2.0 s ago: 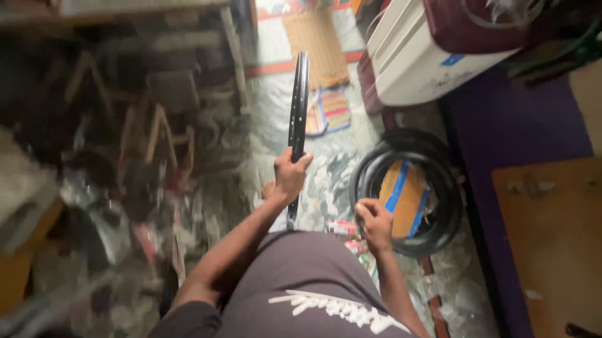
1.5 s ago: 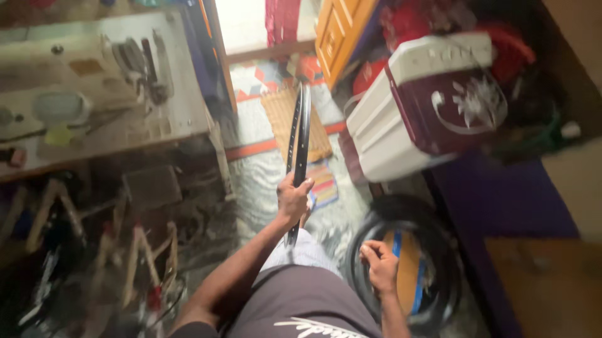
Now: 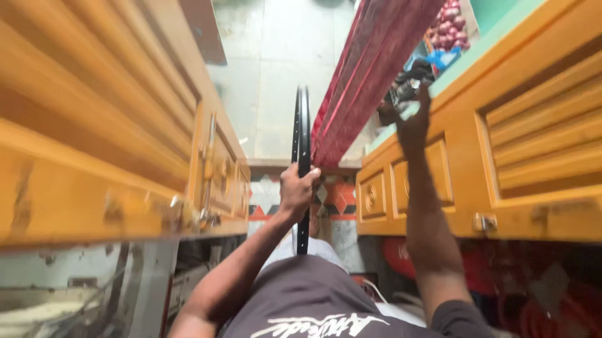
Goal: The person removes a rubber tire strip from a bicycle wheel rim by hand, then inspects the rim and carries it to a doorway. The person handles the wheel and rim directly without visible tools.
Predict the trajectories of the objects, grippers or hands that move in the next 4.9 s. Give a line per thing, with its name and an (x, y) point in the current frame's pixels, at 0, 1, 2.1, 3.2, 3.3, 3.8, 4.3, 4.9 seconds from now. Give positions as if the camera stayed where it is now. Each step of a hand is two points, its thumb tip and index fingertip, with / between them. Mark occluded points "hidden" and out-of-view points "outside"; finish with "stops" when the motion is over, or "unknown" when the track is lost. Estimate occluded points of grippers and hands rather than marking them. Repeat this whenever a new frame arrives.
black bicycle wheel rim: (302, 164) (320, 177) (331, 176) (302, 131) (297, 121) (296, 119) (295, 125) (288, 122)
red floral curtain: (369, 70) (529, 194) (569, 282) (409, 205) (409, 205) hidden hidden hidden
left hand: (317, 169)/(315, 173) (334, 165)/(331, 168) (348, 177)/(345, 179) (316, 137)/(314, 138) (314, 129)/(312, 129) (309, 126)/(310, 131) (307, 126)/(305, 130) (298, 118)/(296, 120)
right hand: (383, 103)/(419, 77) (357, 272)/(358, 269) (454, 260)/(460, 252) (364, 133)/(364, 126) (359, 128)/(358, 121) (317, 127)/(315, 129) (332, 180)/(328, 173) (314, 184)/(316, 183)

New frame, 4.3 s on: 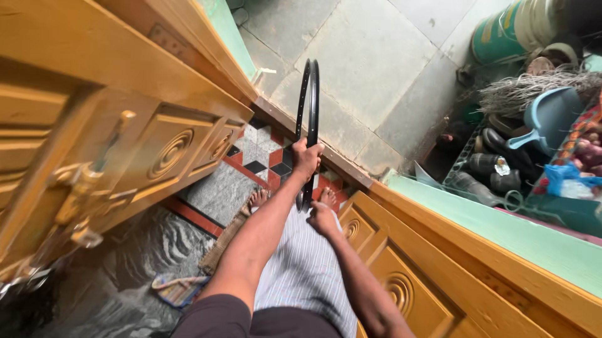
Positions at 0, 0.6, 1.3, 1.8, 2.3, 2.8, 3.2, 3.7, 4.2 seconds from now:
black bicycle wheel rim: (309, 133) (309, 118) (310, 122) (308, 121) (306, 111) (309, 110) (315, 108) (306, 130) (303, 140)
left hand: (322, 146)/(318, 148) (323, 122)/(319, 123) (324, 131)/(319, 133) (322, 131)/(316, 133) (318, 132)/(313, 134) (318, 135)/(313, 135) (318, 134)/(314, 129) (297, 194)/(290, 178) (288, 200)/(287, 192)
right hand: (309, 217)/(310, 206) (293, 197)/(297, 195) (293, 202)/(297, 193) (311, 167)/(313, 161) (292, 193)/(300, 183) (294, 176)/(296, 178) (296, 182)/(301, 175) (308, 164)/(313, 159) (287, 186)/(289, 181)

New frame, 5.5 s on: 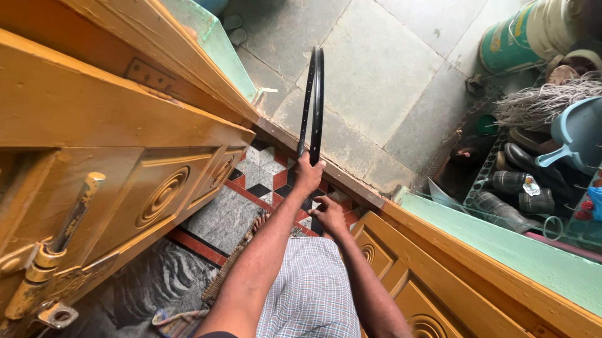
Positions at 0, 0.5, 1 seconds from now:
black bicycle wheel rim: (313, 130) (315, 146) (318, 171)
left hand: (324, 162)/(317, 161) (318, 205)/(311, 201) (276, 220)/(278, 218)
right hand: (310, 210)/(315, 198) (328, 176)/(327, 171) (359, 183)/(353, 183)

